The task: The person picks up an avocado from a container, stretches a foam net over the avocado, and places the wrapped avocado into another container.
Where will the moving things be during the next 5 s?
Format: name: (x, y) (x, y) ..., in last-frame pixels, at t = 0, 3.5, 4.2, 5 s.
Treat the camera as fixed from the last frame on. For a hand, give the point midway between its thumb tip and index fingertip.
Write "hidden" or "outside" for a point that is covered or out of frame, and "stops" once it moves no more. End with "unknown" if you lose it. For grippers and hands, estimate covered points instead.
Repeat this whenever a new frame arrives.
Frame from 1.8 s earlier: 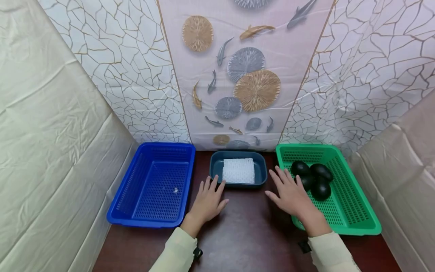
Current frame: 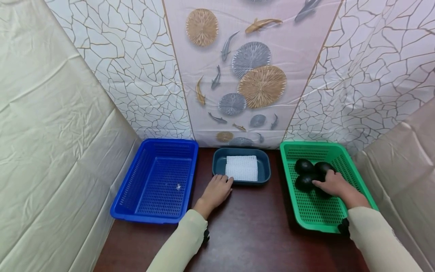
dark green avocado: (322, 192) hidden (308, 166) (280, 169)

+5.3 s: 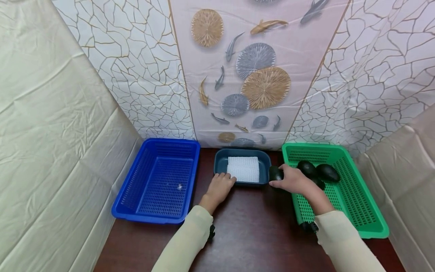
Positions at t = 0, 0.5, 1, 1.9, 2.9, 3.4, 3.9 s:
dark green avocado: (276, 175) (263, 188) (258, 196) (253, 204) (250, 205) stops
right hand: (278, 175) (265, 188) (260, 196) (259, 202) (256, 203) stops

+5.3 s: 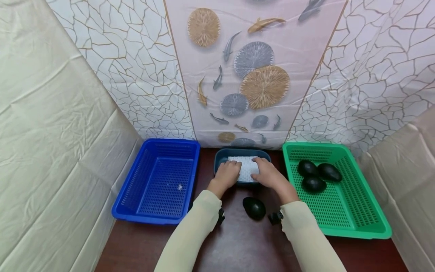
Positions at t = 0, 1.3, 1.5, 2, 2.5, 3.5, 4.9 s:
white foam net sleeve: (245, 168) (247, 168) (247, 166) (246, 162) (247, 157) (249, 159) (249, 164)
left hand: (243, 168) (242, 166) (241, 163) (238, 156) (239, 150) (247, 150) (249, 151)
right hand: (256, 166) (261, 159) (263, 156) (265, 153) (265, 153) (263, 155) (265, 171)

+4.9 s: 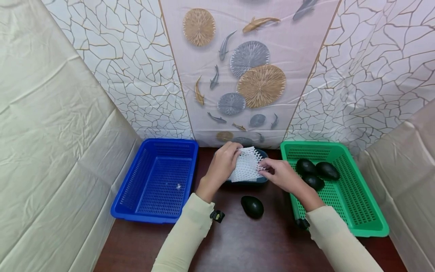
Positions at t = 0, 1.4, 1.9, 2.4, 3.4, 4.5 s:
left hand: (246, 150) (252, 159) (246, 156) (247, 159) (252, 167) (241, 161)
right hand: (262, 170) (260, 167) (264, 174) (265, 174) (260, 172) (254, 185)

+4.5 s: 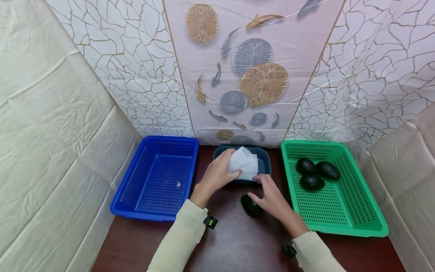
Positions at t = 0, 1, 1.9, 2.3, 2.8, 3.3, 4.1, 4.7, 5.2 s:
dark green avocado: (251, 206) (249, 202) (250, 196) (255, 183) (262, 168) (259, 166) (257, 167) stops
white foam net sleeve: (240, 160) (240, 162) (236, 161) (236, 160) (235, 162) (238, 165) (243, 167) stops
left hand: (242, 160) (242, 163) (239, 161) (238, 160) (236, 161) (237, 162) (243, 165) (245, 165) (248, 168)
right hand: (255, 184) (251, 199) (252, 195) (257, 182) (263, 166) (260, 164) (255, 165) stops

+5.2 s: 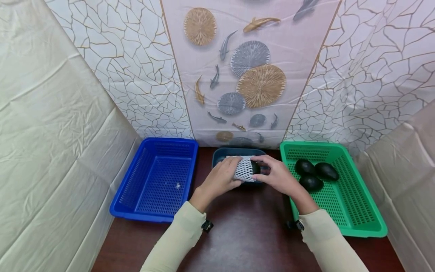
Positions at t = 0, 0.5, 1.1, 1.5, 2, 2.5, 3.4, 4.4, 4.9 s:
dark green avocado: (252, 169) (251, 171) (249, 174) (248, 172) (248, 172) (249, 173) (248, 173) (232, 166) (216, 158)
white foam net sleeve: (244, 169) (245, 172) (247, 174) (247, 172) (248, 172) (250, 173) (249, 173) (235, 165) (218, 157)
left hand: (247, 169) (249, 170) (251, 171) (249, 171) (247, 171) (250, 171) (250, 172) (236, 165) (219, 158)
right hand: (254, 167) (255, 168) (254, 170) (258, 168) (259, 167) (254, 168) (254, 170) (250, 167) (245, 169)

